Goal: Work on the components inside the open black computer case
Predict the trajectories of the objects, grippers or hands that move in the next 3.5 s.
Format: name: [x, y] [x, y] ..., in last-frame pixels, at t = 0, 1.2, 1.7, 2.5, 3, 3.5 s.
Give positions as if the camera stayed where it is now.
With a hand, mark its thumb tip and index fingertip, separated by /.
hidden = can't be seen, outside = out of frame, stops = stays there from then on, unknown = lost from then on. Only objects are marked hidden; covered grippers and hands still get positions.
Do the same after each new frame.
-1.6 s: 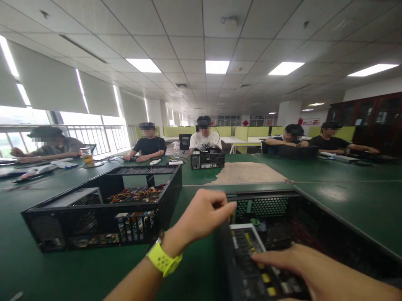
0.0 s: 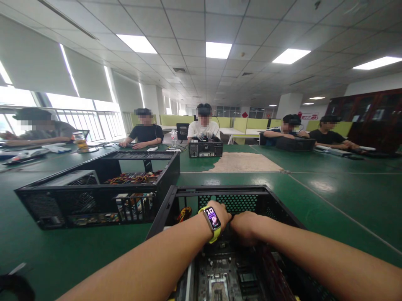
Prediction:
round black CPU cooler fan: hidden [210, 228] [219, 220] [191, 206] [187, 204] [187, 204]
left hand: [217, 239]/[226, 222] [205, 246]/[224, 225] [222, 240]/[231, 206] [183, 229]/[206, 196] [232, 243]/[233, 234] [230, 254]/[236, 242]
right hand: [246, 245]/[238, 238] [234, 230]/[243, 233] [238, 230]/[246, 231] [235, 231]/[245, 232] [242, 231]/[238, 232] [240, 246]/[237, 240]

